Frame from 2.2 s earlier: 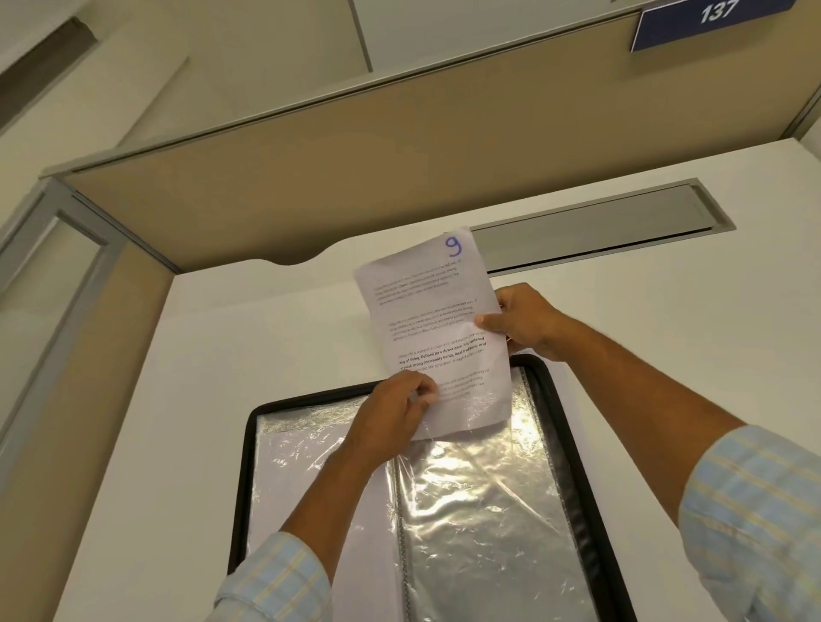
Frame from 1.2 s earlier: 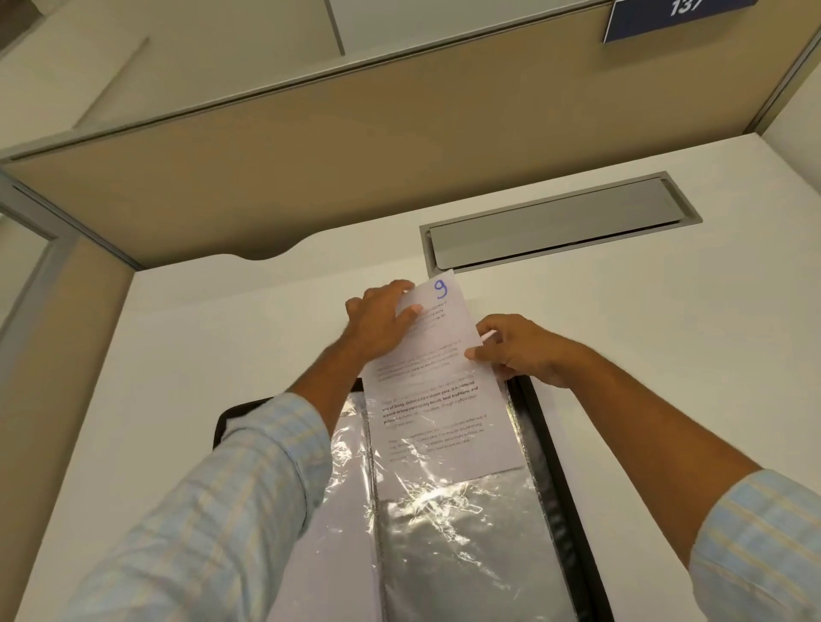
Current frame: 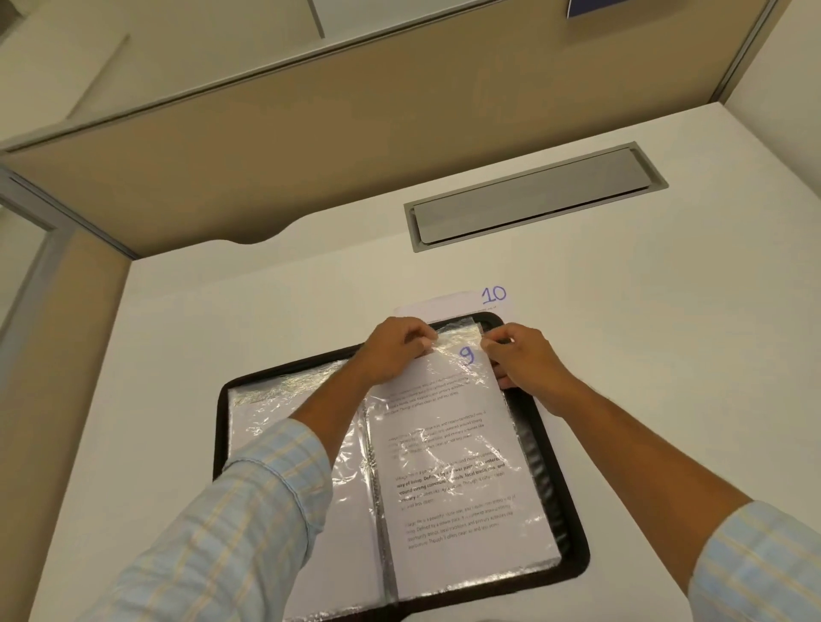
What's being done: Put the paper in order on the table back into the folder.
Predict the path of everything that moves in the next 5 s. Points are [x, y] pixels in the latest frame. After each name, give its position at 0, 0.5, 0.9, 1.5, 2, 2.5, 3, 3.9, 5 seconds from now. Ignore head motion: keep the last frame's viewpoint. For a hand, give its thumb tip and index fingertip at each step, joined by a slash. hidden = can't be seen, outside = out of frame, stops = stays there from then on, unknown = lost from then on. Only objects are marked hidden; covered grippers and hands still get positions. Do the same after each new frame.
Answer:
printed sheet numbered 9: [459, 462] [449, 485] [368, 541] outside [204, 570] [207, 569] [237, 438] stops
printed sheet numbered 10: [462, 304] [462, 304] [462, 304] [462, 304] [462, 304] [462, 304] [462, 304] [453, 308] [378, 284]
left hand: [426, 343]/[432, 338] [386, 440]/[369, 412] [366, 468]/[353, 429] [220, 485]/[255, 465] [228, 511]/[214, 531] [221, 513]/[213, 511] [345, 421]/[334, 395] [422, 314]/[411, 310] [282, 195]/[280, 187]
right hand: [485, 345]/[485, 346] [497, 435]/[495, 437] [447, 434]/[443, 435] [262, 515]/[261, 496] [303, 536]/[326, 471] [309, 542]/[321, 479] [415, 437]/[430, 388] [480, 316]/[485, 299] [413, 268]/[408, 251]

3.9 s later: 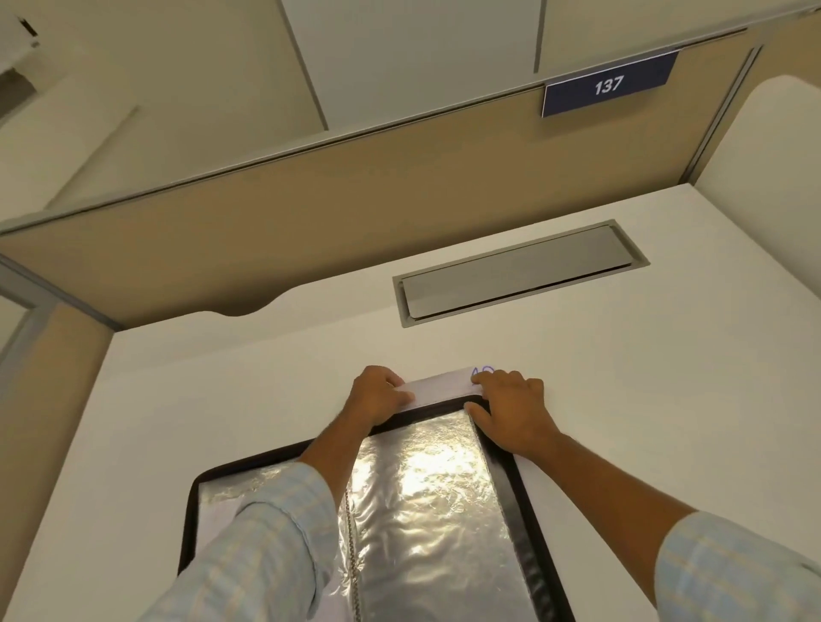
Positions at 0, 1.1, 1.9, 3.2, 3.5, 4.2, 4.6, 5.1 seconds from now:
printed sheet numbered 10: [443, 386] [361, 381] [439, 317] [404, 293] [403, 292] [396, 301] stops
left hand: [410, 396]/[400, 391] [263, 305]/[261, 298] [386, 448]/[385, 441] [378, 466]/[379, 474] [373, 464]/[375, 466] [371, 461]/[374, 462] [390, 481]/[391, 469] [391, 476]/[390, 478]
right hand: [470, 401]/[475, 380] [398, 370]/[392, 351] [458, 334]/[469, 315] [426, 320]/[438, 307] [425, 319]/[438, 306] [420, 324]/[432, 312] stops

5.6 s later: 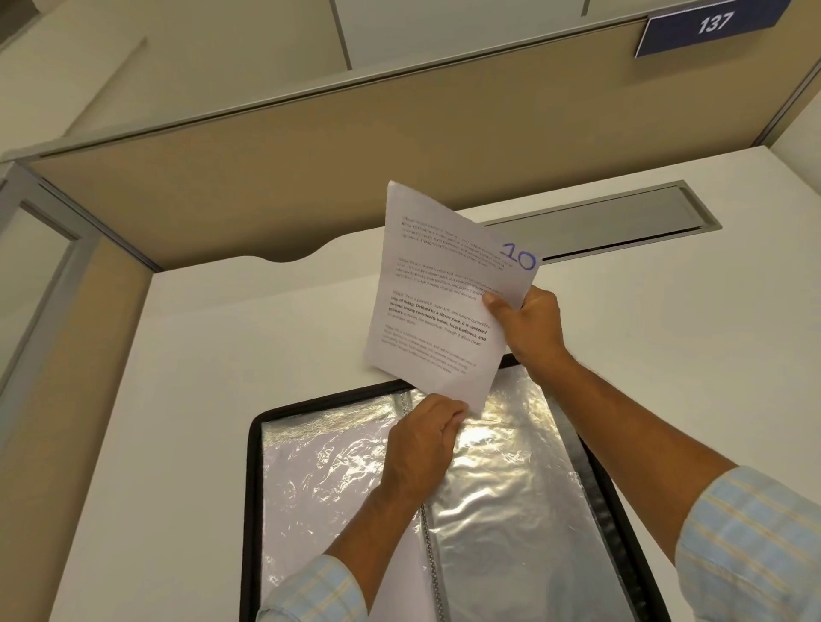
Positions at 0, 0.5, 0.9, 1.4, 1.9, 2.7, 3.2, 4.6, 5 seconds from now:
printed sheet numbered 9: [321, 507] [321, 507] [321, 507] [321, 507] [321, 507] [321, 507] [321, 507] [321, 507] outside
printed sheet numbered 10: [446, 303] [465, 315] [457, 310] [456, 351] [475, 393] [480, 408] [513, 488] [510, 544] [510, 544]
black zip folder with blue stripe: [426, 513] [426, 513] [426, 513] [426, 513] [426, 513] [426, 513] [426, 513] [429, 542] [422, 548]
left hand: [460, 411]/[463, 406] [423, 404]/[430, 401] [421, 400]/[429, 398] [455, 400]/[455, 393] [444, 326]/[430, 297] [431, 322]/[435, 329] [468, 373]/[465, 386] [326, 516]/[280, 504] [280, 534]/[268, 527]
right hand: [489, 296]/[491, 284] [500, 288]/[495, 274] [496, 285]/[488, 271] [486, 331]/[481, 322] [500, 371]/[493, 363] [533, 350]/[530, 340] [535, 354]/[535, 345] [542, 468]/[564, 428] [412, 548]/[439, 477]

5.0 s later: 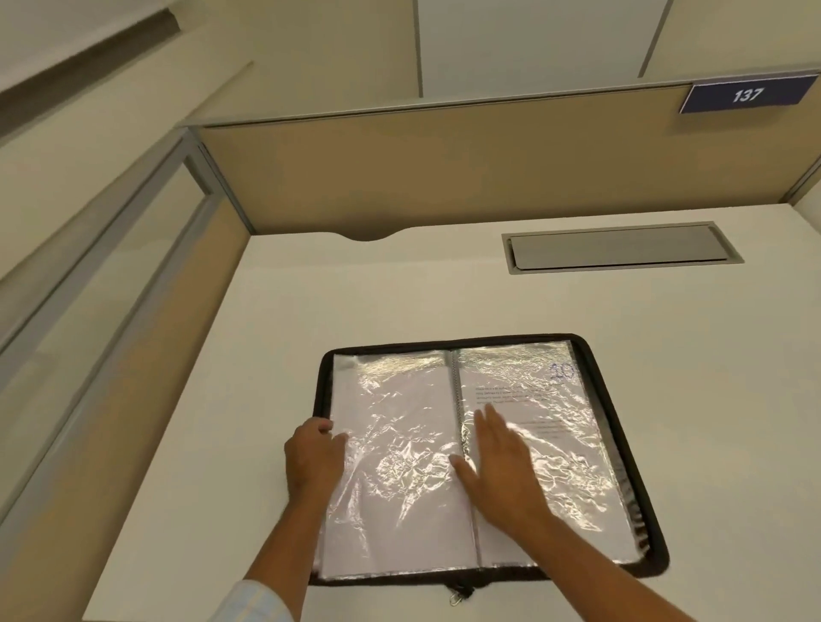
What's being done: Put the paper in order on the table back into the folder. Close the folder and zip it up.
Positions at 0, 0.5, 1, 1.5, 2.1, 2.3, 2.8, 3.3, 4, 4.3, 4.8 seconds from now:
printed sheet numbered 9: [393, 464] [406, 413] hidden hidden hidden hidden hidden hidden hidden hidden hidden
left hand: [343, 436]/[332, 430] [340, 425]/[361, 434] [345, 448]/[328, 434] [353, 449]/[343, 458] [347, 463]/[345, 466] [374, 454]/[370, 453] [494, 424]/[490, 411] [562, 411]/[594, 446] [560, 466]/[551, 466] [445, 468]/[439, 450] [363, 469]/[311, 462]
right hand: [456, 451]/[482, 406] [379, 448]/[375, 449] [459, 436]/[444, 435] [602, 430]/[581, 424] [580, 467]/[596, 440] [580, 472]/[593, 442] [575, 454]/[586, 423] [578, 444]/[574, 416] [609, 469]/[595, 459] [589, 477]/[597, 460] [582, 474]/[601, 453]

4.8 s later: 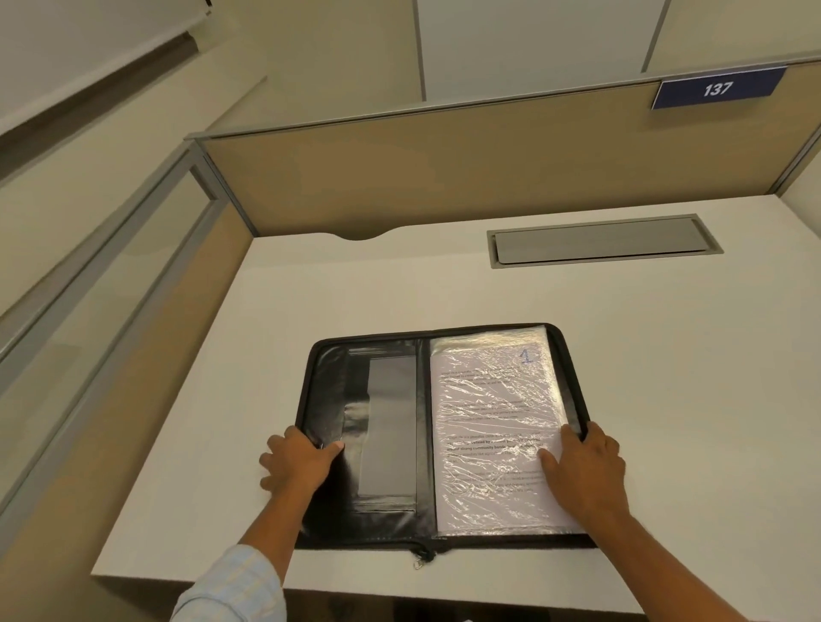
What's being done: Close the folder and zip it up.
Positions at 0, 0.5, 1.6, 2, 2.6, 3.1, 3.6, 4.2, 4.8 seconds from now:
black zip folder with blue stripe: [427, 433] [422, 417] [463, 403] [498, 400] [514, 403] [505, 397] [493, 361] [491, 359] [485, 362]
left hand: [343, 445]/[296, 439] [314, 410]/[298, 410] [448, 325]/[446, 305] [521, 343]/[510, 327] [459, 428]/[436, 402] [455, 421]/[432, 408] [441, 387]/[426, 379] [425, 440]/[420, 428] [409, 460]/[414, 452]
right hand: [546, 451]/[567, 433] [534, 433]/[559, 419] [529, 417]/[546, 397] [515, 387]/[508, 378] [581, 431]/[577, 421] [567, 429]/[577, 426] [553, 387]/[568, 385] [488, 444]/[491, 425] [420, 465]/[431, 463]

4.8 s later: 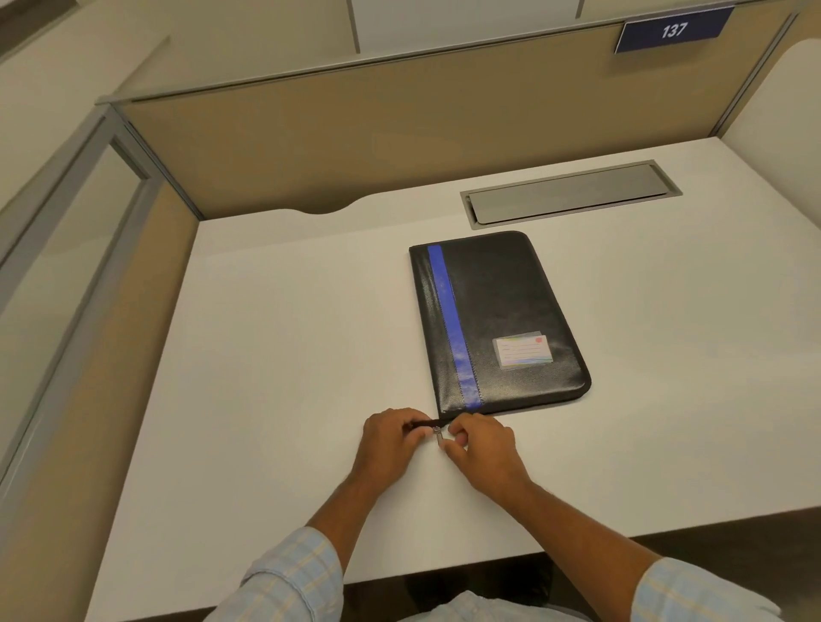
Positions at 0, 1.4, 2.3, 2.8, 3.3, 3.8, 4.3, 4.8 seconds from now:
black zip folder with blue stripe: [494, 323] [492, 324] [501, 323] [506, 323] [497, 318] [476, 323] [464, 318] [463, 310]
left hand: [429, 433]/[433, 425] [421, 430]/[418, 433] [577, 402]/[557, 366] [552, 404]/[562, 368] [515, 415]/[546, 370] [347, 369]/[375, 344] [484, 322]/[470, 283] [457, 315]/[476, 271]
right hand: [441, 436]/[451, 432] [560, 411]/[564, 426] [598, 388]/[601, 393] [599, 369]/[602, 372] [575, 296]/[579, 297] [521, 265]/[524, 277] [485, 250]/[485, 262] [566, 225]/[568, 239]

